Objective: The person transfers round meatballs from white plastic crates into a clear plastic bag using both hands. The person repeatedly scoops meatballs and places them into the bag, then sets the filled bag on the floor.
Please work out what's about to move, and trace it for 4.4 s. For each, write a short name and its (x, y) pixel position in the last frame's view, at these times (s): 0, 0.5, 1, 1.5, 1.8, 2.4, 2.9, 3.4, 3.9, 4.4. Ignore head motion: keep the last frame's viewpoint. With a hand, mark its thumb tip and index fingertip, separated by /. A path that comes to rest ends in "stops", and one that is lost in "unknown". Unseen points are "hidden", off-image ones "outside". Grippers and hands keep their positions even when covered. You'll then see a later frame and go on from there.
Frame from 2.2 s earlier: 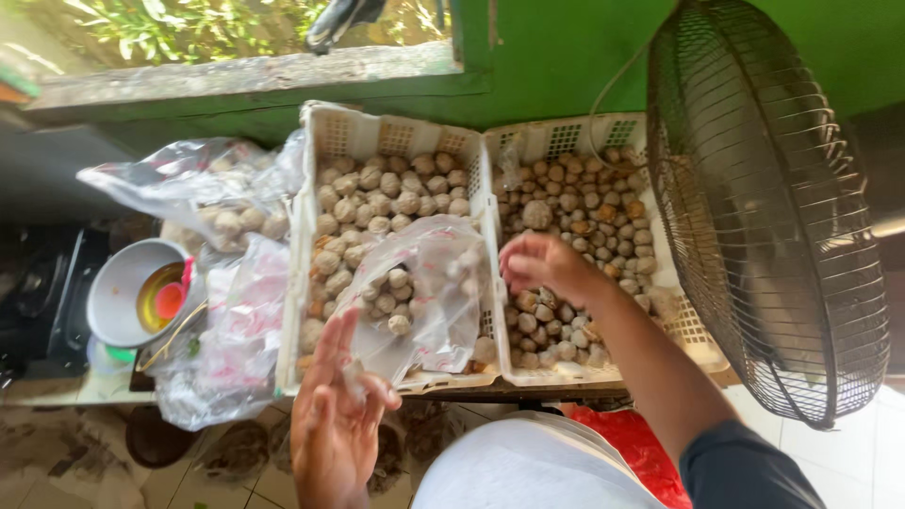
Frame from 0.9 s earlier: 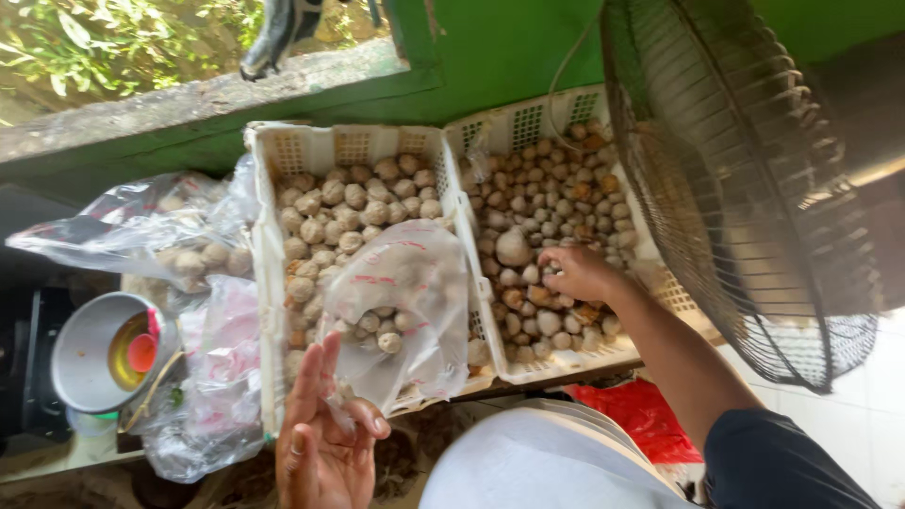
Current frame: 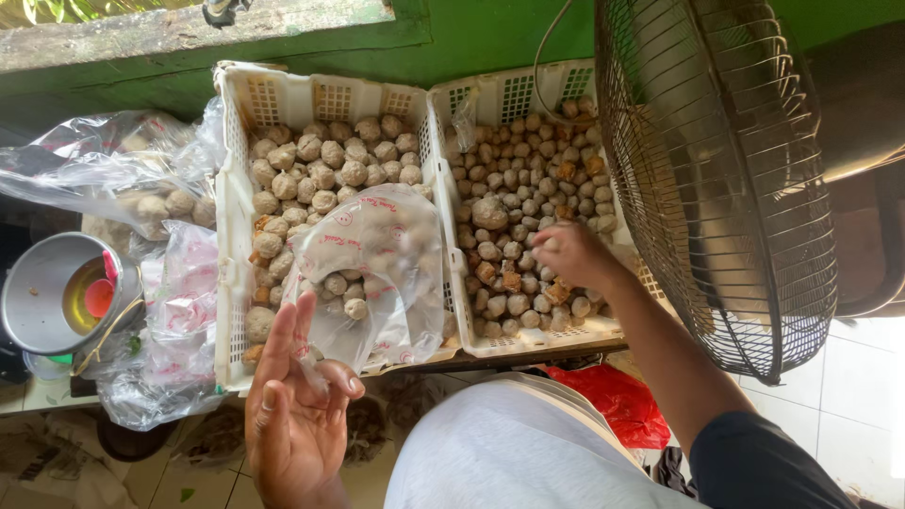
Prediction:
clear plastic bag with red print: (368, 277) (361, 287) (331, 287) (345, 291) (363, 279) (364, 273) (359, 274) (361, 275) (342, 273) (361, 276)
handful of small meatballs: (553, 249) (519, 234) (375, 322) hidden hidden hidden hidden hidden hidden hidden
handful of small meatballs: hidden hidden hidden hidden hidden hidden (554, 206) (566, 235) (372, 322) hidden
left hand: (265, 386)/(286, 307) (265, 385)/(285, 307) (255, 396)/(280, 312) (227, 410)/(255, 324) (245, 401)/(273, 320) (250, 395)/(274, 321) (245, 390)/(270, 313) (256, 388)/(281, 309) (269, 380)/(290, 301) (253, 384)/(278, 305)
right hand: (541, 254)/(538, 247) (514, 242)/(514, 234) (388, 281)/(341, 294) (399, 323)/(392, 297) (549, 208)/(546, 193) (502, 197)/(520, 168) (567, 179)/(546, 174) (594, 212)/(561, 200) (371, 289)/(340, 292) (477, 254)/(473, 254)

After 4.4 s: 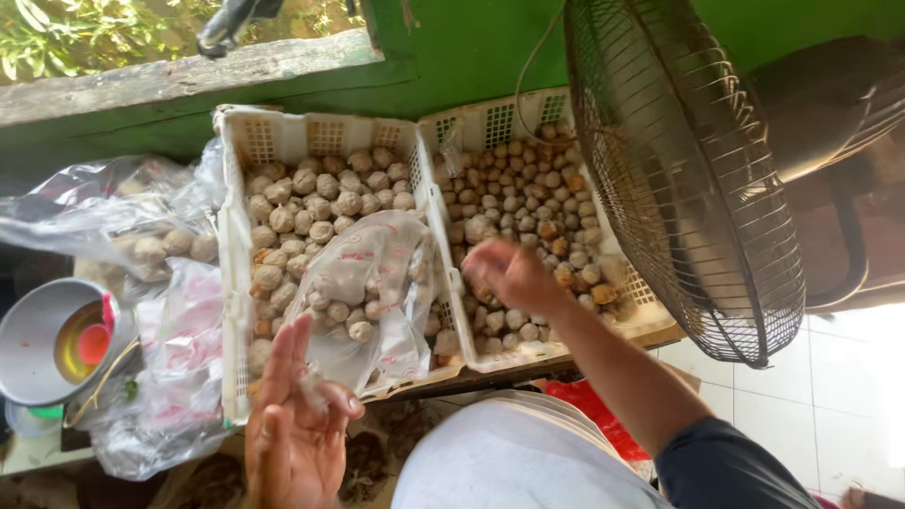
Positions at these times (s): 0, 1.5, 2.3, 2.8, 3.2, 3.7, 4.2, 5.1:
clear plastic bag with red print: (368, 296) (373, 295) (373, 295) (374, 297) (376, 302) (366, 307) (343, 330) (369, 291)
handful of small meatballs: hidden hidden hidden hidden (514, 218) (510, 284) (367, 276) hidden
left hand: (269, 408)/(287, 329) (280, 408)/(294, 329) (276, 409)/(291, 332) (284, 403)/(300, 325) (284, 403)/(303, 329) (304, 393)/(313, 319) (280, 410)/(291, 330) (265, 415)/(284, 339)
right hand: (475, 270)/(469, 270) (541, 207)/(548, 206) (512, 219)/(509, 197) (499, 236)/(503, 217) (504, 225)/(502, 216) (531, 253)/(500, 246) (341, 279)/(361, 270) (503, 192)/(512, 177)

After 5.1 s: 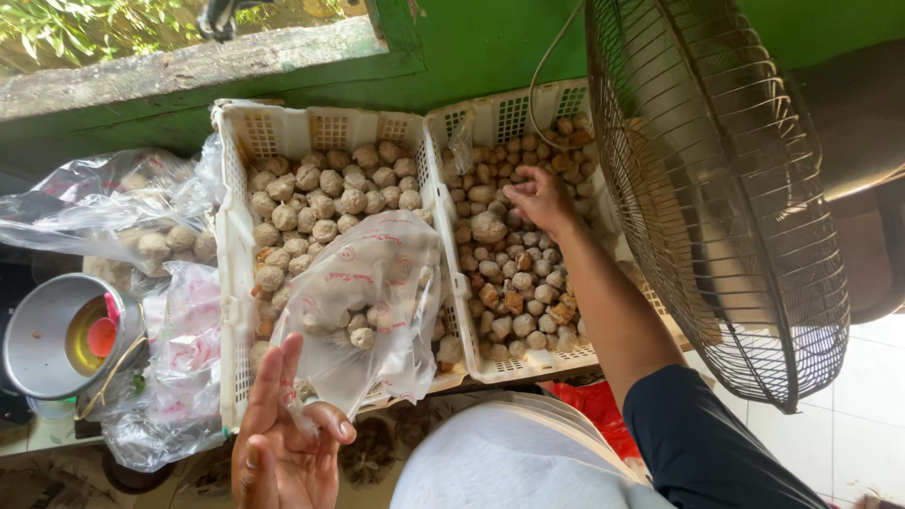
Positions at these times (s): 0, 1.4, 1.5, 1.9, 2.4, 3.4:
left hand: (250, 436)/(276, 352) (248, 426)/(280, 339) (246, 426)/(284, 343) (258, 423)/(285, 343) (273, 426)/(296, 341) (275, 422)/(302, 339)
right hand: (515, 192)/(524, 176) (549, 240)/(544, 232) (574, 212)/(575, 196) (523, 228)/(525, 192) (504, 246)/(509, 218) (590, 227)/(560, 222)

